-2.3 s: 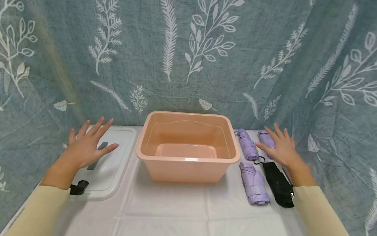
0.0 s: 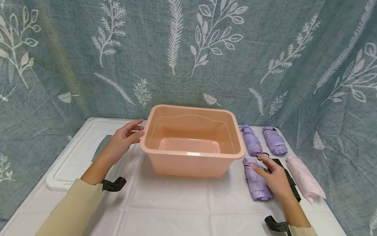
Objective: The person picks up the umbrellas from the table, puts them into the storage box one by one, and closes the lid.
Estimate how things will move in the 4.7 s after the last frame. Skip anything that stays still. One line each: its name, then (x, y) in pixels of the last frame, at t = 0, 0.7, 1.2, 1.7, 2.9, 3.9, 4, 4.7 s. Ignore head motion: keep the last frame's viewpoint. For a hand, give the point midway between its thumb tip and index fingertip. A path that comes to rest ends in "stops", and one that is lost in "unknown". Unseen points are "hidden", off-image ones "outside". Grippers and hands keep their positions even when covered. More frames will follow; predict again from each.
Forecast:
right hand: (246, 158) (244, 166) (244, 171) (244, 171) (243, 171) stops

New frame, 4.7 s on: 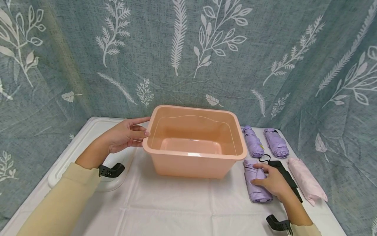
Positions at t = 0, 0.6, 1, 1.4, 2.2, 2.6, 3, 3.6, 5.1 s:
lavender folded umbrella: (257, 182) (256, 182) (256, 182) (256, 183) (262, 170) (264, 160) (262, 154) (258, 140) (230, 124)
right hand: (243, 172) (241, 172) (241, 171) (241, 172) (250, 158) (251, 149) (250, 142) (249, 131) (218, 120)

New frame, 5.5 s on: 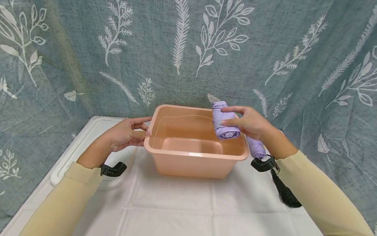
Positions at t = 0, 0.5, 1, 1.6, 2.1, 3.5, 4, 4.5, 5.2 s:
lavender folded umbrella: (224, 121) (210, 123) (196, 127) (186, 131) (182, 138) (180, 143) (182, 144) (174, 145) (166, 145)
right hand: (213, 117) (197, 118) (183, 123) (175, 128) (171, 135) (174, 144) (171, 145) (167, 145) (162, 145)

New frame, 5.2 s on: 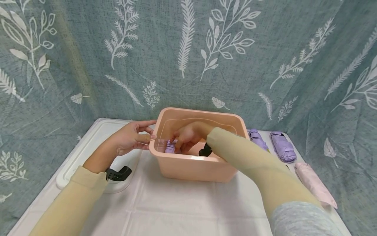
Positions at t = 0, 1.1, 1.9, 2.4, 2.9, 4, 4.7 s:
right hand: (166, 148) (178, 128) (213, 119) (244, 121) (270, 139) (277, 173) (276, 177)

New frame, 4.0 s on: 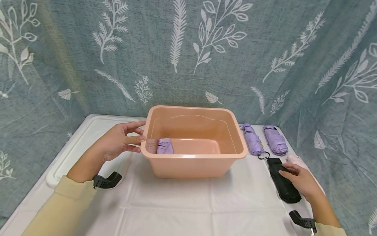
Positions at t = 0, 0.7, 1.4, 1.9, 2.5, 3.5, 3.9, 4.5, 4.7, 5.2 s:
black folded umbrella: (283, 180) (284, 179) (285, 177) (285, 176) (281, 175) (278, 161) (284, 149) (274, 139) (268, 136) (246, 127)
right hand: (269, 166) (269, 170) (266, 169) (263, 172) (258, 168) (257, 156) (257, 148) (249, 134) (245, 128) (229, 120)

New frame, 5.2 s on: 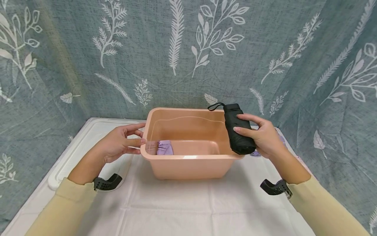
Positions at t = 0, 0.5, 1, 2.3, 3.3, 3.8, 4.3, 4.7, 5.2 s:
black folded umbrella: (239, 129) (224, 125) (213, 125) (193, 133) (186, 144) (188, 146) (190, 146) (185, 147) (184, 147)
right hand: (227, 121) (213, 117) (200, 116) (178, 127) (171, 140) (175, 144) (177, 148) stops

